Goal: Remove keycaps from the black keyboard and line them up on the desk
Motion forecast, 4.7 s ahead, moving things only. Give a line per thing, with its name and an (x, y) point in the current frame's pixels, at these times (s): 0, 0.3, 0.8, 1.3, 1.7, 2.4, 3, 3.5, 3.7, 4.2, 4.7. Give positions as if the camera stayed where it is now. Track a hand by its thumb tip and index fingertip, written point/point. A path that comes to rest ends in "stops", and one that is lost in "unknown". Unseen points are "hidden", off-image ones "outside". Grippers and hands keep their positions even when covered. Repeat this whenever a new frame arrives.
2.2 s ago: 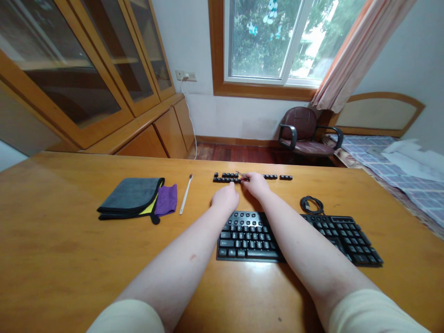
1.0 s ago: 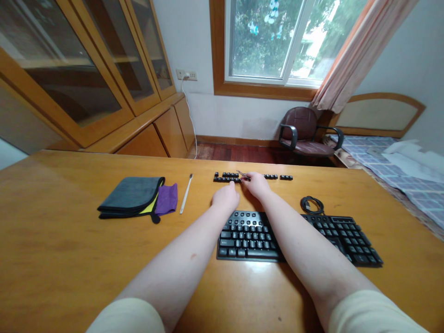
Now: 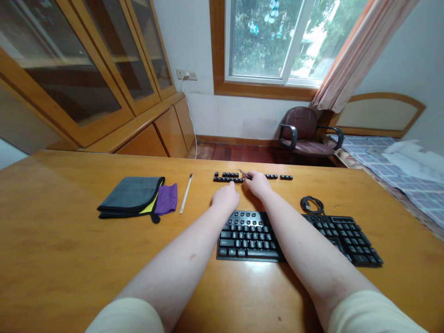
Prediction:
wire keycap puller: (248, 176) (248, 176) (249, 175) (269, 175) (271, 205) (271, 209) (273, 212) (287, 208) (287, 202) (281, 200) (276, 201)
black keycap: hidden hidden hidden hidden (265, 222) (265, 222) (265, 222) (269, 216) (270, 210) (261, 203) (259, 200)
left hand: (235, 193)/(233, 188) (238, 193)/(240, 185) (241, 192)/(242, 191) (257, 207)/(257, 208) (257, 207)/(259, 196) (256, 206)/(256, 206) (256, 207)/(256, 206) (256, 207)/(256, 206) (256, 207)/(256, 205) (263, 209)/(265, 203) (260, 205)/(263, 199)
right hand: (245, 179)/(243, 179) (246, 180)/(243, 179) (246, 177)/(244, 178) (268, 169)/(259, 179) (268, 201)/(264, 208) (266, 207)/(264, 216) (265, 212)/(265, 218) (274, 203)/(273, 214) (280, 194)/(277, 205) (275, 195)/(271, 199) (266, 201)/(263, 200)

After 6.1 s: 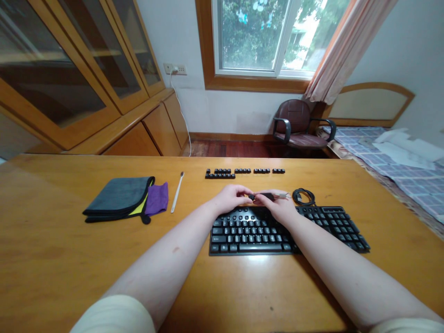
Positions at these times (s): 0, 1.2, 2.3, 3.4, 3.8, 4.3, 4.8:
wire keycap puller: (268, 196) (270, 188) (253, 153) (244, 172) stops
black keycap: (252, 197) (250, 191) (243, 160) (239, 177) stops
left hand: (251, 202)/(254, 196) (250, 195)/(253, 190) (245, 196)/(241, 198) stops
right hand: (257, 196)/(255, 196) (266, 186)/(260, 185) (246, 162)/(246, 159) (239, 177)/(239, 175) stops

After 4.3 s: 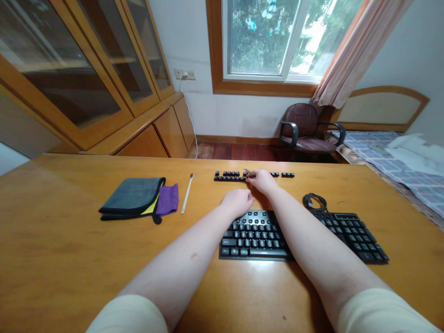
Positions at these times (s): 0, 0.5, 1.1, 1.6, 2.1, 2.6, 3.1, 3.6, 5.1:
wire keycap puller: (252, 175) (252, 175) (252, 175) (253, 173) (285, 192) (281, 206) (281, 210) stops
right hand: (248, 180)/(248, 178) (248, 180)/(248, 178) (248, 180)/(247, 178) (248, 176)/(249, 176) (279, 185)/(276, 198) (276, 201)/(275, 212) (274, 206)/(273, 216) (274, 210)/(274, 218) (276, 206)/(276, 217)

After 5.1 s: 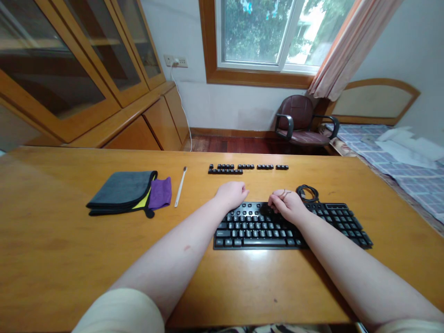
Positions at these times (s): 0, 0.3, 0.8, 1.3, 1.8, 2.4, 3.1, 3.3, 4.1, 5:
wire keycap puller: (277, 201) (278, 203) (287, 194) (280, 190) (277, 194) (277, 198) stops
black keycap: (266, 212) (266, 212) (269, 207) (260, 195) stops
left hand: (248, 192)/(242, 194) (248, 192)/(242, 195) (248, 192)/(243, 195) (262, 202)/(263, 195) (260, 199)/(262, 195) (258, 201)/(263, 197) (260, 204)/(261, 197) (259, 203)/(261, 198) (258, 195)/(260, 194) (259, 194)/(261, 187)
right hand: (270, 197)/(269, 208) (272, 198)/(269, 208) (282, 187)/(276, 200) (273, 188)/(270, 190) (266, 195)/(264, 193) (266, 199)/(263, 197) (266, 198)/(264, 197) (266, 200)/(263, 199) (267, 204)/(260, 201) (264, 199)/(262, 195)

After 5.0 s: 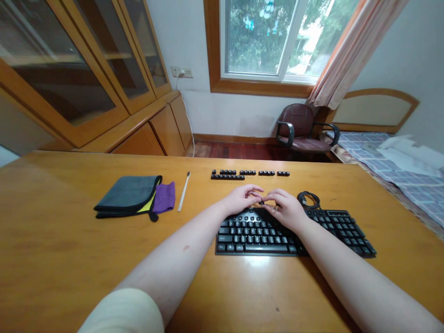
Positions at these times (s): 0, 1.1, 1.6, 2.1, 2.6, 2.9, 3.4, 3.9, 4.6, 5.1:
wire keycap puller: (277, 207) (253, 174) (253, 175) (253, 174) (253, 174) (253, 174) (253, 173) (290, 182) (286, 206) (284, 207)
black keycap: (262, 202) (249, 179) stops
left hand: (260, 199)/(262, 193) (252, 201)/(249, 203) stops
right hand: (265, 205)/(263, 200) (249, 179)/(250, 177) (248, 179)/(249, 177) (248, 179)/(249, 177) (248, 179)/(249, 177) (248, 179)/(249, 178) (248, 176)/(249, 177) (290, 169)/(279, 181) (279, 200)/(277, 212) (278, 199)/(276, 211)

